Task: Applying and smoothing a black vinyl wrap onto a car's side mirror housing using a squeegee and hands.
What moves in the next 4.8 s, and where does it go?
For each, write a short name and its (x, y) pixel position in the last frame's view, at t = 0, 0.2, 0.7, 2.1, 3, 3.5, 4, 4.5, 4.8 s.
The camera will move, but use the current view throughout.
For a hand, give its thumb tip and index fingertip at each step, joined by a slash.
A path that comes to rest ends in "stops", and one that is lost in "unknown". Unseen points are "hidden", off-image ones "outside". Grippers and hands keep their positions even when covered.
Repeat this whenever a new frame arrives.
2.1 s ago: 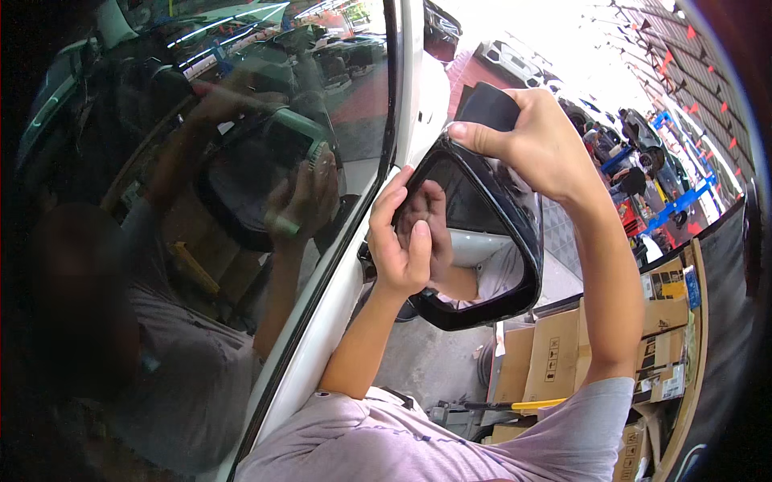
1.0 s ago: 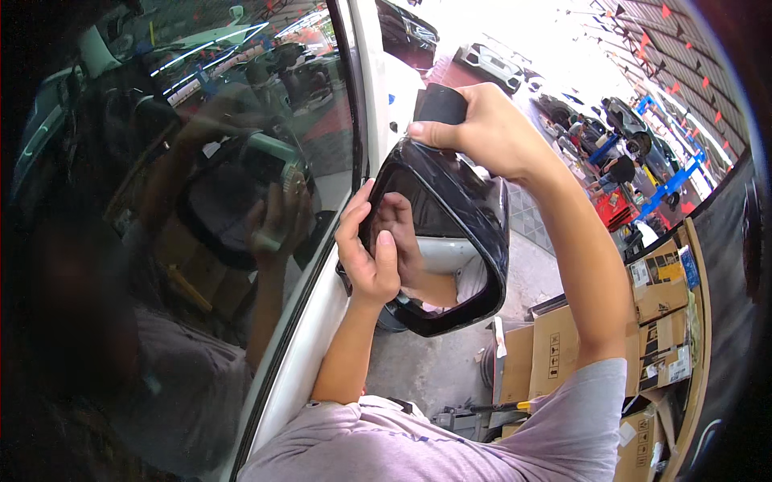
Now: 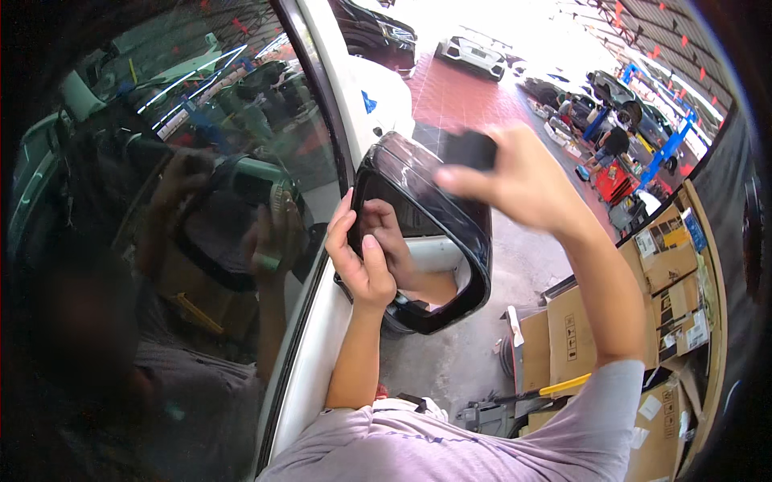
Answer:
dark gray sandpaper sheet: (468, 151) (415, 112) (445, 111) (458, 161) (493, 215) (477, 157) (457, 138) (491, 169) (516, 197)
black car side mirror: (422, 233) (417, 234) (434, 230) (390, 231) (378, 224) (388, 228) (397, 230) (403, 234) (375, 242)
left hand: (368, 239)/(352, 210) (360, 239)/(339, 213) (371, 232)/(362, 208) (346, 237)/(332, 213) (331, 236)/(315, 214) (341, 238)/(324, 214) (347, 240)/(334, 216) (351, 248)/(337, 225) (333, 249)/(315, 232)
right hand: (444, 183)/(464, 174) (397, 143)/(425, 133) (419, 133)/(441, 132) (442, 186)/(459, 180) (464, 210)/(463, 216) (460, 170)/(459, 168) (444, 154)/(455, 160) (467, 169)/(467, 162) (494, 198)/(491, 203)

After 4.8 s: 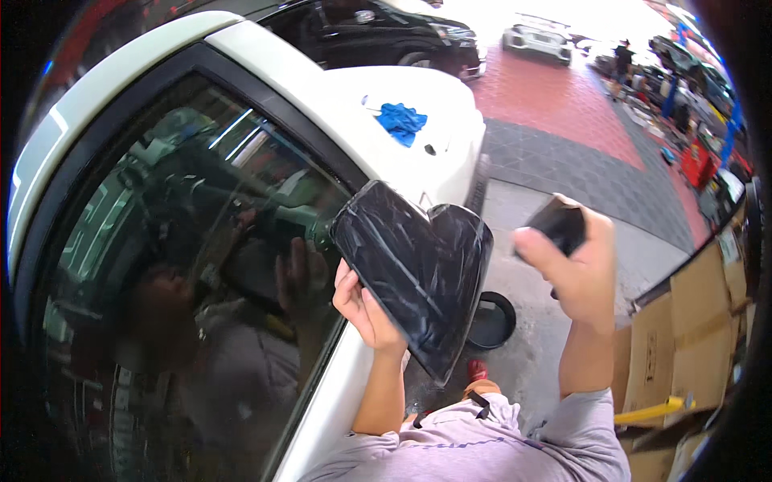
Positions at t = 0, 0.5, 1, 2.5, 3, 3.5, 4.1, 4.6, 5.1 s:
dark gray sandpaper sheet: (555, 229) (498, 202) (438, 198) (357, 179) (411, 259) (399, 268) (412, 273) (421, 291) (410, 318)
black car side mirror: (413, 275) (371, 309) (387, 309) (380, 308) (375, 329) (368, 350) (371, 349) (370, 361) (353, 364)
left hand: (369, 282)/(350, 266) (324, 466)/(280, 387) (401, 477)/(343, 368) (383, 456)/(356, 377) (385, 466)/(364, 391) outside/(357, 413) (400, 457)/(337, 397) outside/(335, 438) outside/(301, 435)
right hand: (522, 234)/(526, 237) (492, 200)/(477, 193) (422, 220)/(413, 197) (356, 210)/(359, 203) (400, 251)/(382, 237) (407, 281)/(365, 237) (425, 283)/(380, 247) (420, 299)/(394, 272) (424, 336)/(388, 283)

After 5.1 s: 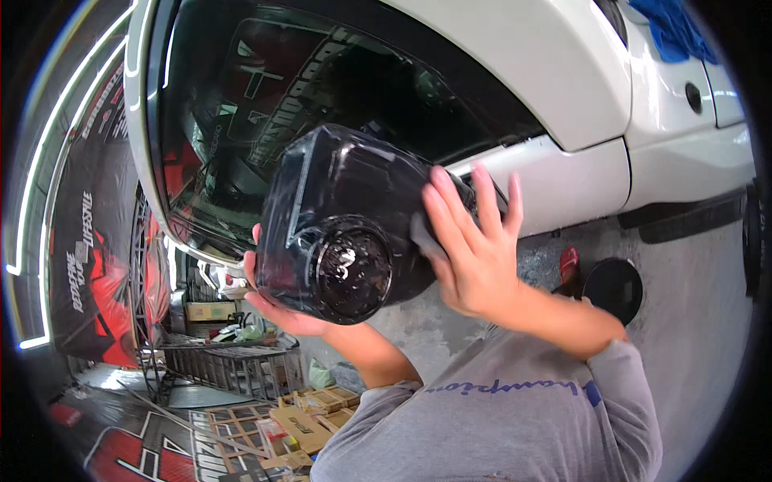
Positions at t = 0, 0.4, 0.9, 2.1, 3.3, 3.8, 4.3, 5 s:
dark gray sandpaper sheet: (425, 235) (478, 282) (428, 238) (428, 212) (452, 161) (528, 260) (600, 284) (583, 303)
black car side mirror: (347, 223) (368, 221) (386, 220) (360, 234) (346, 251) (362, 278) (377, 242) (377, 242)
left hand: (245, 296)/(243, 248) (238, 286)/(240, 237) (238, 278)/(239, 222) (227, 268)/(235, 200) (236, 285)/(252, 219) (291, 247)/(300, 210) (536, 203)/(485, 184) (526, 197)/(457, 177)
right hand: (435, 256)/(429, 191) (469, 305)/(474, 257) (417, 267)/(448, 212) (423, 245)/(447, 199) (457, 197)/(455, 144) (524, 276)/(518, 227) (599, 288)/(602, 262) (584, 303)/(586, 283)

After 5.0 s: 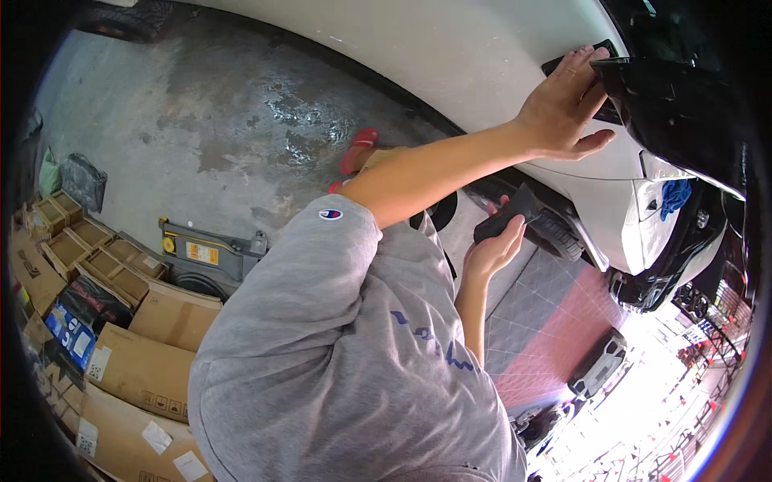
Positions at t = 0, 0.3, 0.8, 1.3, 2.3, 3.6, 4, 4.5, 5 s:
dark gray sandpaper sheet: (507, 214) (502, 226) (451, 225) (448, 234) (430, 248) (585, 69) (605, 163) (615, 270) (644, 265)
black car side mirror: (675, 120) (675, 120) (675, 120) (675, 120) (698, 116) hidden (717, 151) (703, 180) (704, 192)
left hand: (604, 137)/(613, 80) (584, 130)/(586, 83) (551, 163)/(568, 106) (565, 148)/(589, 88) (624, 105)/(663, 123) (631, 75)/(648, 115) (636, 123)/(638, 147) (632, 149)/(636, 158) (644, 163)/(641, 168)
right hand: (522, 219)/(512, 200) (516, 227)/(510, 212) (470, 220)/(463, 208) (468, 233)/(460, 221) (465, 227)/(457, 211) (594, 125)/(595, 23) (615, 166)/(650, 96) (637, 219)/(658, 220) (636, 281)/(673, 261)

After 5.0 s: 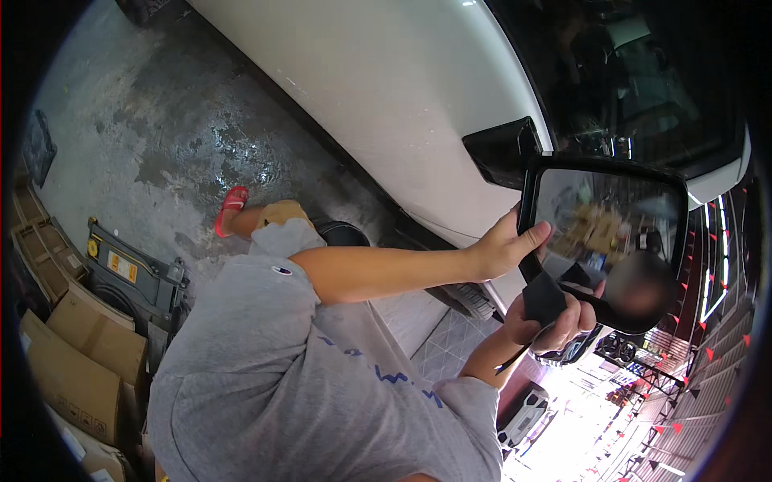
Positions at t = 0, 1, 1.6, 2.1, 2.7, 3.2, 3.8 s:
dark gray sandpaper sheet: (542, 307) (542, 342) (535, 406) (519, 422) (509, 432) (512, 431) (516, 428)
black car side mirror: (603, 239) (587, 240) (557, 283) (550, 298) (549, 314) (552, 311) (549, 307)
left hand: (548, 222)/(546, 228) (530, 245)/(532, 242) (500, 288)/(503, 295) (492, 301)/(499, 307) (602, 110)/(634, 134) unknown
right hand: (534, 322)/(572, 301) (541, 350)/(579, 327) (536, 413)/(570, 405) (523, 424)/(532, 390) (520, 429)/(529, 390) (522, 427)/(535, 390) (525, 427)/(534, 394)

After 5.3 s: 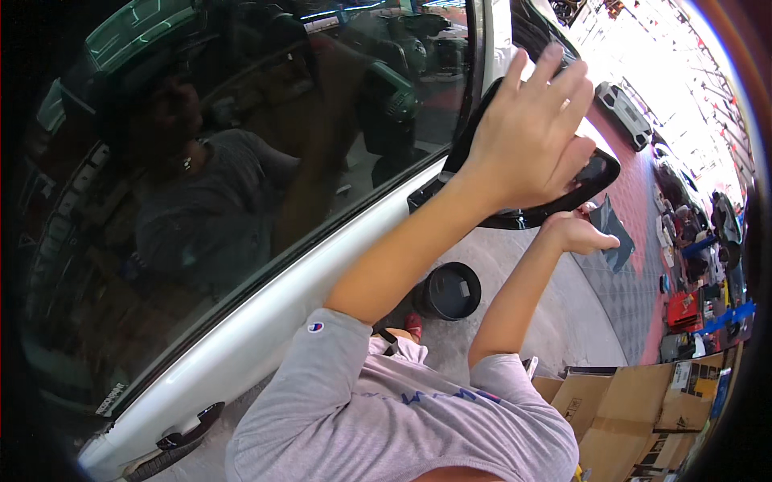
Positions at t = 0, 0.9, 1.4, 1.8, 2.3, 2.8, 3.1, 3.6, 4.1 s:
dark gray sandpaper sheet: (612, 235) (623, 226) (623, 225) (623, 224) (623, 226) (612, 230) (607, 229) (533, 277) (489, 288)
black car side mirror: (537, 163) (527, 151) (527, 151) (529, 150) (528, 148) (524, 145) (526, 154) (531, 159) (531, 159)
left hand: (588, 151)/(588, 84) (503, 252)/(465, 203) (505, 255)/(466, 206) (503, 255)/(465, 207) (505, 223)/(457, 181) (584, 171)/(540, 79) (508, 235)/(486, 175) (479, 306)/(479, 270) (485, 291)/(494, 293)
right hand: (616, 246)/(593, 213) (627, 234)/(603, 202) (629, 230)/(606, 202) (628, 233)/(606, 203) (625, 234)/(600, 199) (617, 228)/(588, 193) (614, 240)/(593, 208) (537, 281)/(537, 273) (496, 295)/(490, 292)

